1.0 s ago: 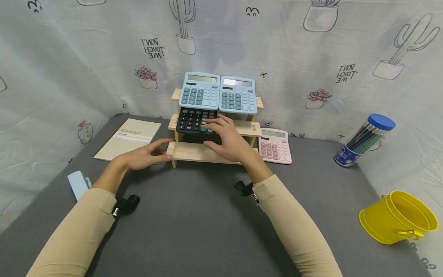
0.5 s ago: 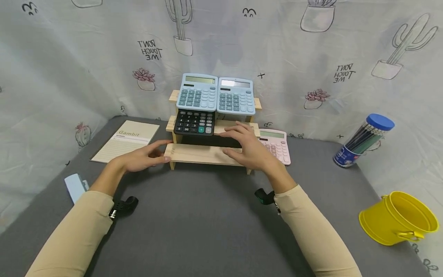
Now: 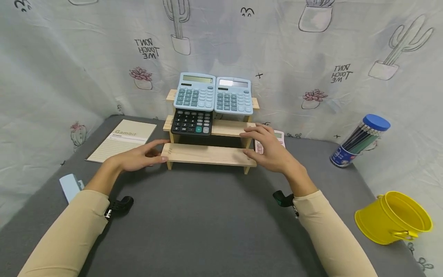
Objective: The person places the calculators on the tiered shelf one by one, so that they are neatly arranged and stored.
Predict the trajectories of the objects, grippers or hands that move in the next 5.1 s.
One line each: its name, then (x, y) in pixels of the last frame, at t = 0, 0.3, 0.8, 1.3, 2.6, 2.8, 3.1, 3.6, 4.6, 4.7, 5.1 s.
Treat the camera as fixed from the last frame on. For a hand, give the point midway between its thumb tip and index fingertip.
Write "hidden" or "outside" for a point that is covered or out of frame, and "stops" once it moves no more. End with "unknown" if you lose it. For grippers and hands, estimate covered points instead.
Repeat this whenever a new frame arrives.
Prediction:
pink calculator: (270, 147) (270, 147) (270, 147) (270, 147) (270, 147) (271, 147) (271, 147) (276, 147) (273, 142) (271, 141) (260, 142)
right hand: (240, 145) (251, 142) (258, 136) (258, 139) (259, 146) (260, 146) (262, 145) (267, 146) (262, 145) (260, 145) (251, 145)

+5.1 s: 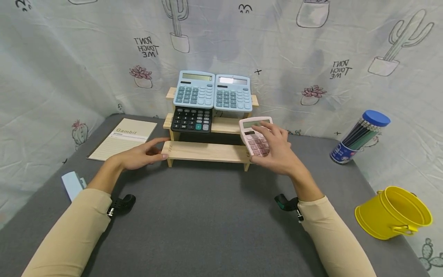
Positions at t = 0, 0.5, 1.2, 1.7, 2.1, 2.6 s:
pink calculator: (259, 138) (247, 135) (237, 131) (233, 128) (231, 125) (229, 121)
right hand: (250, 142) (236, 143) (224, 137) (218, 135) (220, 136) (218, 130)

